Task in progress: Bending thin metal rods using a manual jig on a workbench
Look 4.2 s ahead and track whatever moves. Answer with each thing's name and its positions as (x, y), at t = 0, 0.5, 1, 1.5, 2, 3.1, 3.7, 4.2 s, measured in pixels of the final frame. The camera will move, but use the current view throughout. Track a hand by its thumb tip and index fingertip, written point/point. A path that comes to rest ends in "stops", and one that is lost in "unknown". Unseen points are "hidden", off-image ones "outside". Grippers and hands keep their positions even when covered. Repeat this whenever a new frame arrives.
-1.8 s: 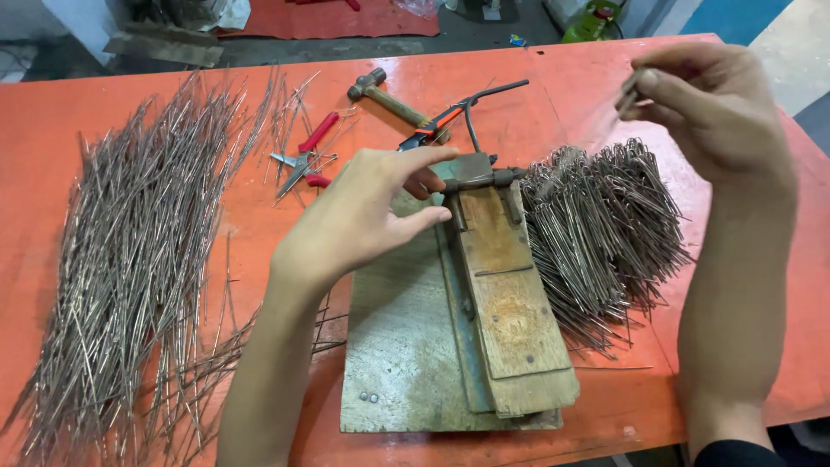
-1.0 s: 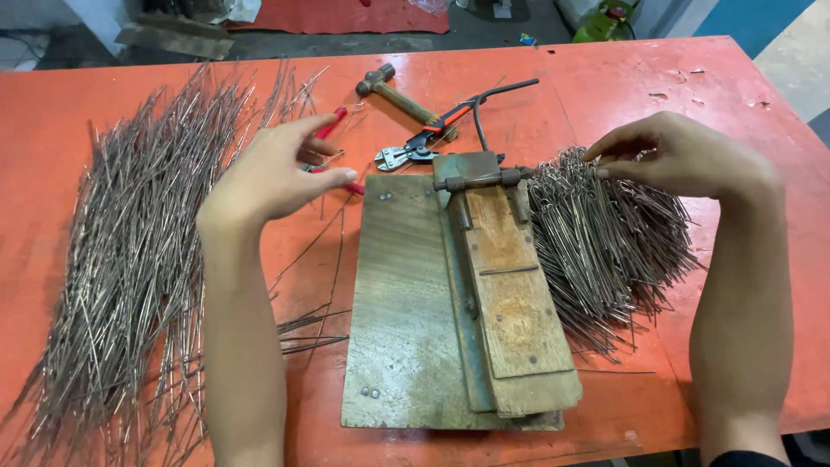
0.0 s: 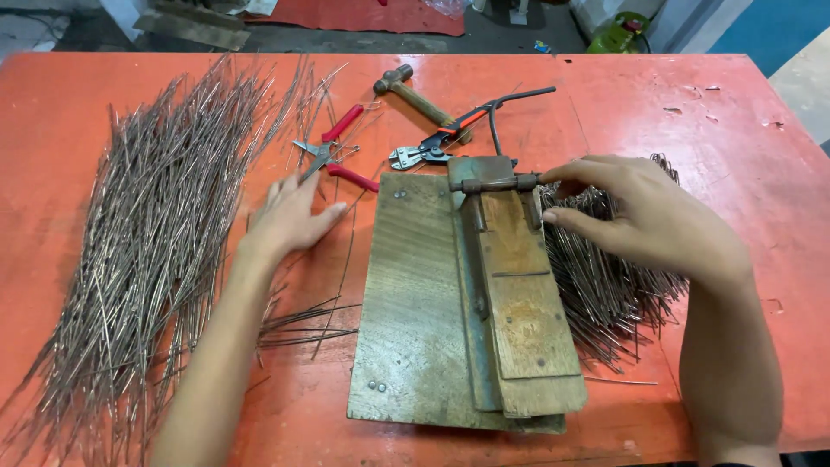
small bunch of thin metal rods: hidden hidden hidden (292, 241) (283, 230) (447, 85) (438, 85) (435, 84)
left hand: (344, 206)/(320, 168) (320, 300)/(310, 229) (315, 348)/(321, 253) (281, 255)/(296, 222) (280, 240)/(294, 212) (439, 108)/(453, 77) (440, 114)/(442, 80) (438, 116)/(439, 84)

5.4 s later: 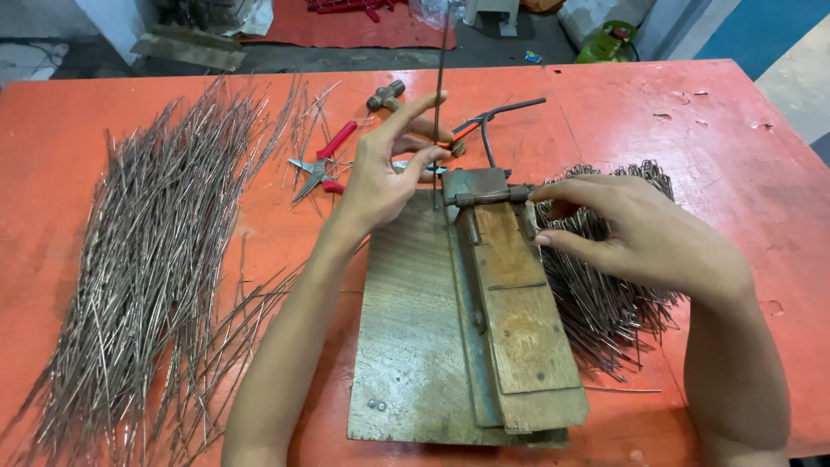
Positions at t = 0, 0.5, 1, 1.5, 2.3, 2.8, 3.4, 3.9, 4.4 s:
small bunch of thin metal rods: (438, 106) (398, 94) (414, 101) (451, 119) (492, 170) (499, 189) (501, 200) stops
left hand: (440, 149)/(445, 99) (411, 110)/(381, 75) (429, 121)/(408, 95) (456, 138)/(440, 117) (488, 178)/(478, 152) (488, 178)/(482, 173) (484, 174)/(487, 169) (493, 175)/(493, 146) (495, 174)/(495, 143)
right hand: (539, 240)/(529, 205) (545, 240)/(536, 202) (549, 236)/(544, 199) (549, 236)/(543, 197) (542, 231)/(535, 196) (552, 219)/(549, 184) (559, 190)/(566, 205) (542, 172)/(546, 201) (546, 171)/(539, 187)

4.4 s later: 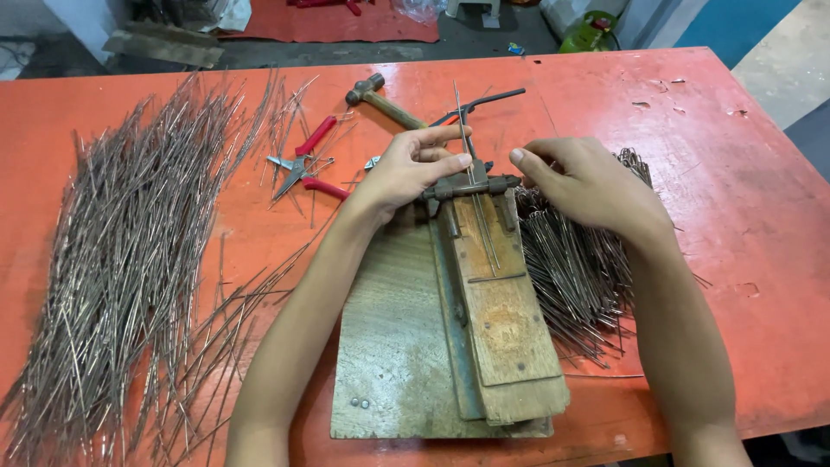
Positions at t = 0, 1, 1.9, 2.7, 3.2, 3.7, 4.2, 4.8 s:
bent metal lever handle of the jig: (464, 110) (464, 110) (465, 68) (486, 36) (539, 33) (647, 211) (643, 218) (535, 31)
small bunch of thin metal rods: (472, 182) (465, 189) (469, 191) (479, 229) stops
left hand: (472, 164)/(473, 133) (472, 169)/(474, 144) (471, 171)/(469, 145) (443, 203)/(462, 175) (447, 206)/(468, 172) (439, 207)/(466, 168) stops
right hand: (522, 160)/(517, 176) (491, 154)/(518, 197) (484, 159)/(502, 178) (478, 146)/(490, 136) (490, 168)/(516, 141) (498, 190)/(526, 186) (539, 187)/(530, 186) (527, 138)/(510, 144)

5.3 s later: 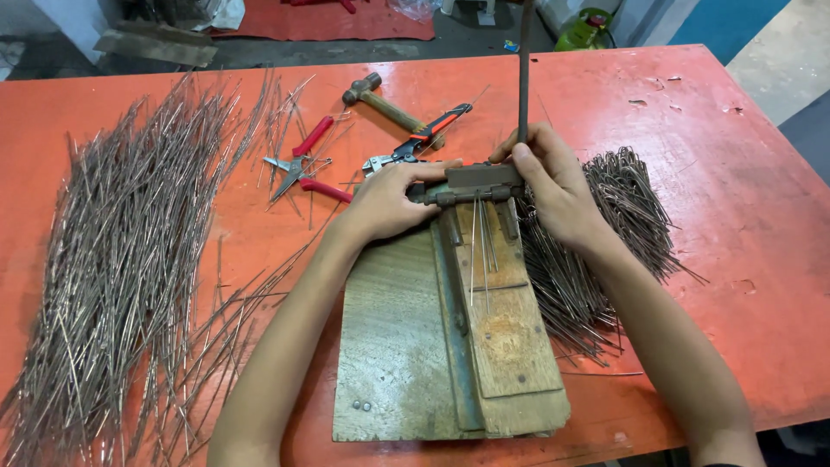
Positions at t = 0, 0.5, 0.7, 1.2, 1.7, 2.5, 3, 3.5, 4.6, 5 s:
bent metal lever handle of the jig: (525, 39) (477, 30) (471, 65) (468, 104) stops
small bunch of thin metal rods: (479, 241) (479, 241) (479, 241) (479, 241) (479, 241) (464, 222) (469, 193) (469, 183) (600, 177) (587, 182)
left hand: (436, 210)/(465, 174) (437, 210)/(466, 170) (436, 209)/(465, 170) (445, 195)/(461, 165) (479, 306)/(485, 205) (459, 291)/(467, 201) (442, 252)/(445, 207) (432, 234)/(440, 203) (439, 216)/(450, 180) (436, 217)/(448, 177)
right hand: (518, 148)/(504, 147) (508, 153)/(497, 176) (497, 153)/(497, 184) (500, 165)/(506, 201) (505, 173)/(491, 163) (494, 184)/(476, 160) (503, 161)/(490, 141) (505, 159)/(501, 148) (610, 158)/(599, 153) (594, 169)/(588, 169)

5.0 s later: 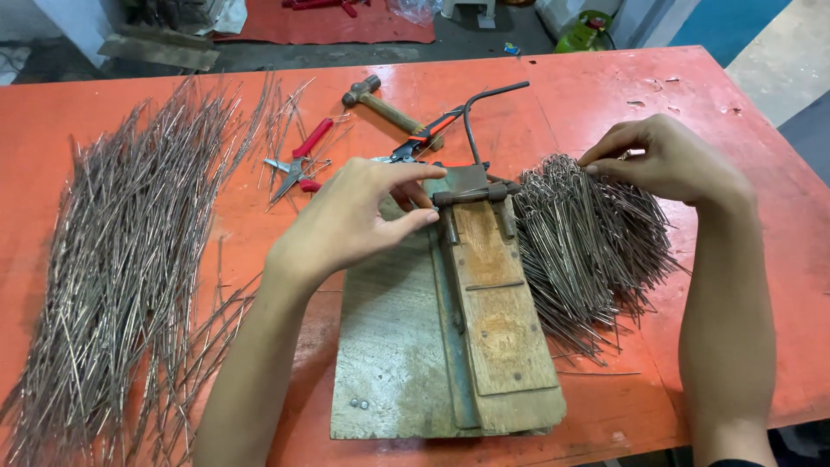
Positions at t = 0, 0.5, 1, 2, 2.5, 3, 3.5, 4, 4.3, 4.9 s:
small bunch of thin metal rods: hidden hidden hidden (283, 249) (266, 240) (256, 240) (236, 229) (289, 156) (358, 88) (374, 111)
left hand: (434, 217)/(446, 177) (408, 199)/(424, 158) (327, 215)/(309, 167) (282, 256)/(298, 222) (250, 247)/(275, 223) (240, 247)/(270, 227) (227, 239)/(250, 209) (278, 181)/(295, 163) (353, 94)/(376, 67) (382, 126)/(384, 108)
right hand: (591, 169)/(586, 169) (584, 166)/(581, 168) (528, 228)/(525, 208) (517, 232)/(512, 208) stops

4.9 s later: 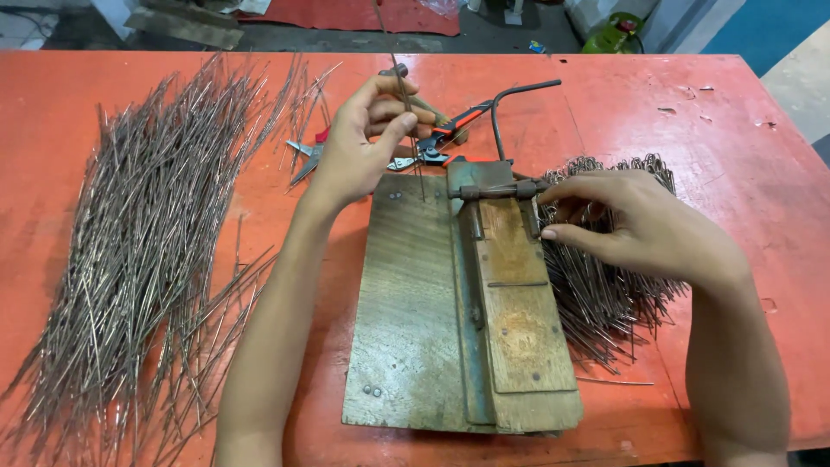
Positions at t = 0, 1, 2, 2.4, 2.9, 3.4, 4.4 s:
small bunch of thin metal rods: (405, 99) (436, 97) (442, 101) (448, 103) (453, 98) (437, 98) (413, 80)
left hand: (412, 115)/(416, 97) (435, 152)/(447, 111) (434, 154)/(450, 109) (441, 151)/(457, 121) (443, 153)/(460, 135) (438, 155)/(452, 134) (431, 101)/(417, 71)

